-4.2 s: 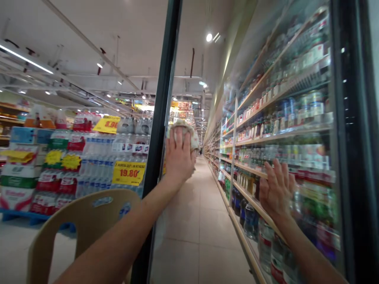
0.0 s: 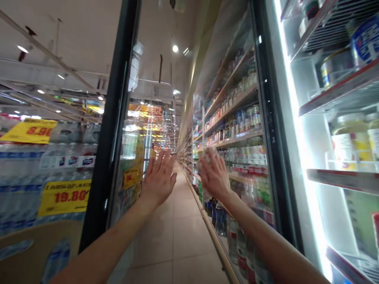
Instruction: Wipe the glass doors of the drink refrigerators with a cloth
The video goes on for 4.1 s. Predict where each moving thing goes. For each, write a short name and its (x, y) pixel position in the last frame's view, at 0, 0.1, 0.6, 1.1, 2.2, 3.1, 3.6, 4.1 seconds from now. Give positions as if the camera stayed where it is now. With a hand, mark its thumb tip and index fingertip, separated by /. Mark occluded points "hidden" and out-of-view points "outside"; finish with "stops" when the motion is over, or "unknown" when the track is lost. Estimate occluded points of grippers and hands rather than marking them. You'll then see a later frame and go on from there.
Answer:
white patterned cloth: (208, 162) (215, 162) (241, 155) (234, 153) (173, 142) (202, 83) (197, 71) (225, 52)
left hand: (176, 172)/(175, 156) (176, 172)/(175, 156) (175, 173)/(175, 156) (175, 173)/(175, 157) (144, 132)/(154, 123) (156, 89)/(156, 67) (167, 59)/(163, 39) (166, 60)/(163, 48)
right hand: (209, 169)/(206, 156) (214, 171)/(209, 159) (231, 160)/(230, 149) (223, 158)/(223, 146) (176, 152)/(171, 141) (199, 90)/(197, 78) (194, 77)/(190, 67) (212, 60)/(215, 54)

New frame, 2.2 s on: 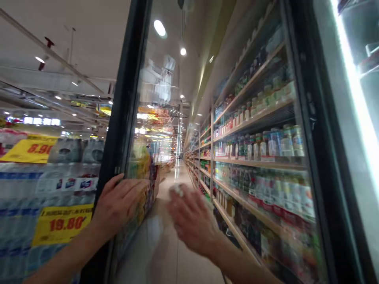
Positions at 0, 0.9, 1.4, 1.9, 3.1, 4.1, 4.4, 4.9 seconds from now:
white patterned cloth: (179, 199) (221, 110) (215, 94) (257, 64) (199, 60) (207, 62) (205, 65) (186, 62)
left hand: (137, 191)/(151, 177) (156, 124)/(156, 94) (173, 79)/(168, 52) (172, 81)/(168, 63) (159, 56)/(159, 42) (209, 68)/(206, 50) (204, 50)/(208, 51) (189, 64)/(194, 51)
right hand: (183, 218)/(176, 199) (217, 119)/(215, 103) (211, 104)/(205, 89) (237, 76)/(239, 66) (199, 65)/(194, 64) (216, 68)/(212, 54) (225, 63)/(226, 49) (222, 67)/(223, 44)

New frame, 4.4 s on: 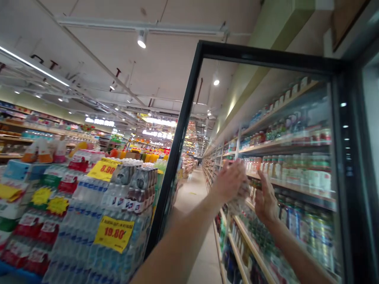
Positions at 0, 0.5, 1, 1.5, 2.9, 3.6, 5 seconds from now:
white patterned cloth: (239, 188) (223, 178) (210, 159) (201, 145) (230, 200) (211, 205) (219, 163)
left hand: (240, 175)/(243, 168) (225, 182)/(231, 168) (214, 165)/(217, 151) (207, 154)/(213, 143) (232, 196)/(244, 188) (213, 202)/(225, 194) (225, 176)/(230, 163)

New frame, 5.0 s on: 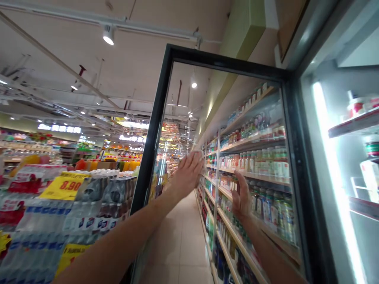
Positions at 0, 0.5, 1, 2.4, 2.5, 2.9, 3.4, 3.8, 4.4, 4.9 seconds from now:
white patterned cloth: (195, 166) (201, 208) (186, 175) (239, 181) (217, 186) (234, 186) (231, 187) (230, 174) (278, 172) (259, 155)
left hand: (202, 178)/(206, 165) (204, 207)/(213, 197) (191, 187)/(197, 172) (190, 182)/(190, 165) (190, 182)/(190, 165) (190, 182)/(190, 166) (190, 182)/(189, 166) (189, 182)/(189, 166) (192, 183)/(191, 166) (193, 184)/(191, 166)
right hand: (234, 190)/(238, 173) (233, 190)/(237, 174) (232, 190)/(235, 175) (232, 189)/(232, 175) (218, 199)/(211, 187) (234, 197)/(229, 184) (230, 198)/(223, 186) (224, 183)/(221, 170) (261, 171)/(264, 160) (242, 160)/(245, 149)

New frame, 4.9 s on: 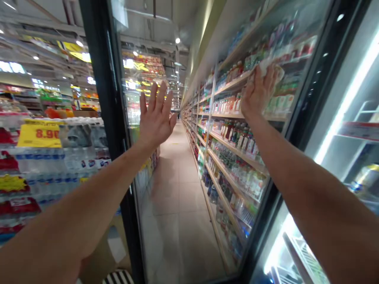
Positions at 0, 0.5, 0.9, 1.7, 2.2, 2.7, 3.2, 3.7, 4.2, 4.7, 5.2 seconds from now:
white patterned cloth: (267, 76) (255, 70) (273, 74) (278, 101) (249, 102) (211, 123) (243, 116) (266, 116) (226, 120) (212, 126) (250, 121)
left hand: (178, 116)/(174, 92) (173, 114)/(172, 90) (173, 114)/(172, 92) (175, 119)/(172, 96) (174, 117)/(171, 95) (175, 115)/(172, 94) (177, 131)/(171, 109) stops
right hand: (243, 86)/(250, 71) (237, 78)/(241, 60) (252, 79)/(259, 60) (256, 104)/(272, 84) (234, 113)/(242, 93) (214, 133)/(209, 120) (229, 127)/(230, 112) (244, 123)/(252, 108) (217, 133)/(216, 119) (211, 139)/(205, 128) (232, 133)/(234, 119)

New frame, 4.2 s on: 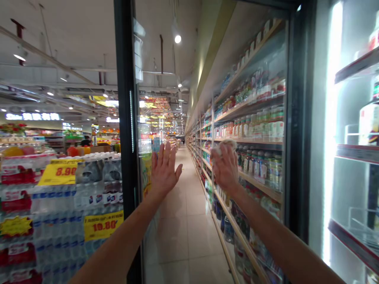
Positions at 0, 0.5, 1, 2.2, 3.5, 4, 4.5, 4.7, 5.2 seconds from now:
white patterned cloth: (224, 151) (213, 157) (247, 150) (228, 169) (254, 167) (268, 153) (258, 138) (221, 144) (223, 128)
left hand: (181, 164)/(176, 147) (182, 164)/(176, 147) (182, 164)/(176, 146) (185, 178)/(184, 162) (185, 178)/(183, 162) (185, 177)/(183, 162) (185, 177)/(183, 162) (184, 177)/(183, 162) (178, 175)/(180, 159)
right hand: (218, 163)/(216, 150) (214, 169)/(207, 159) (232, 161)/(232, 148) (219, 183)/(213, 171) (240, 177)/(238, 165) (252, 159)/(258, 146) (244, 145)/(249, 132) (218, 157)/(212, 146) (213, 139)/(209, 127)

